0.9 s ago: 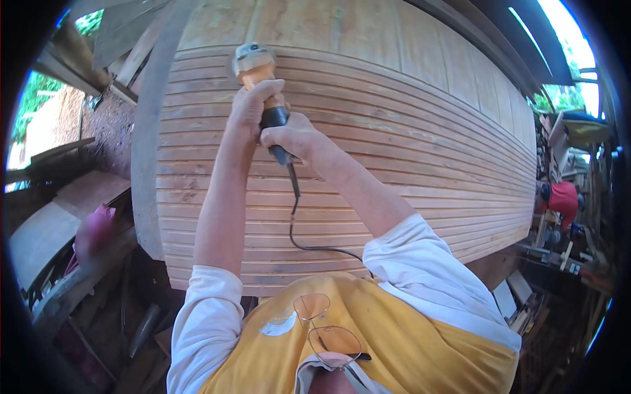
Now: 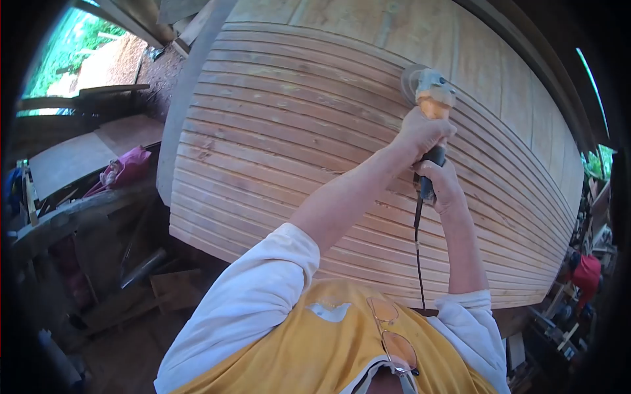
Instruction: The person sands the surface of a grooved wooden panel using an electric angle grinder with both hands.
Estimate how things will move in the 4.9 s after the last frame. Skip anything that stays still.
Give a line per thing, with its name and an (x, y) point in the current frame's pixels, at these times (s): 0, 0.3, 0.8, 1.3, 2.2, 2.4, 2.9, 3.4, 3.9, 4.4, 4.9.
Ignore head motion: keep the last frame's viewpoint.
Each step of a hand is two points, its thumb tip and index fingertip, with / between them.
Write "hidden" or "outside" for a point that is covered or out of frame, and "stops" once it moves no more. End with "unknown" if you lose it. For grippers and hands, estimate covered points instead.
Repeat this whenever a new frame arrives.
orange and black angle grinder: (433, 123) (250, 70) (309, 89) (511, 199) (200, 85) (221, 94) (492, 181) (462, 161) (200, 90) (395, 139) (482, 199)
left hand: (451, 129)/(443, 123) (262, 52)/(264, 55) (323, 78)/(321, 80) (522, 210)/(517, 202) (202, 66)/(206, 67) (229, 78)/(232, 80) (506, 185)/(500, 180) (476, 170)/(471, 164) (204, 71)/(208, 72) (414, 137)/(406, 132) (495, 208)/(489, 199)
right hand: (418, 165)/(416, 160) (252, 106)/(260, 107) (298, 138)/(307, 131) (492, 224)/(491, 219) (200, 119)/(215, 116) (222, 141)/(237, 135) (475, 209)/(472, 207) (445, 204)/(443, 194) (203, 128)/(216, 126) (377, 183)/(379, 179) (462, 231)/(460, 225)

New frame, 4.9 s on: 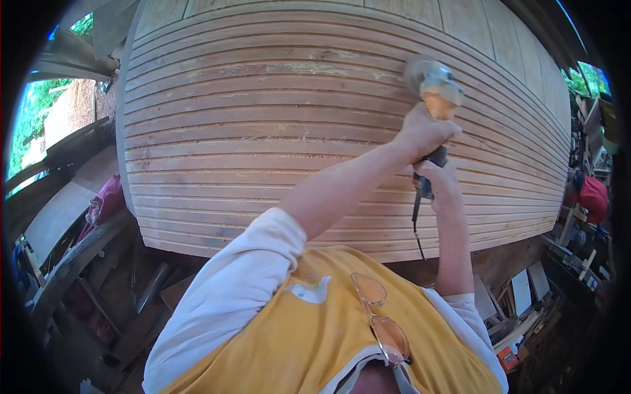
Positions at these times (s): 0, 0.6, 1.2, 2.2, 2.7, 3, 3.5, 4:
orange and black angle grinder: (437, 120) (377, 109) (446, 137) (430, 120) (246, 103) (389, 113) (393, 116) (401, 118)
left hand: (456, 127)/(448, 119) (397, 106)/(389, 103) (464, 142)/(456, 137) (450, 126)/(441, 118) (261, 88)/(258, 86) (405, 111)/(396, 105) (414, 118)/(405, 111) (421, 119)/(413, 114)
right hand: (420, 164)/(419, 157) (359, 161)/(360, 149) (420, 177)/(422, 166) (412, 161)/(410, 155) (256, 156)/(267, 150) (367, 160)/(367, 152) (374, 163)/(373, 156) (384, 169)/(383, 154)

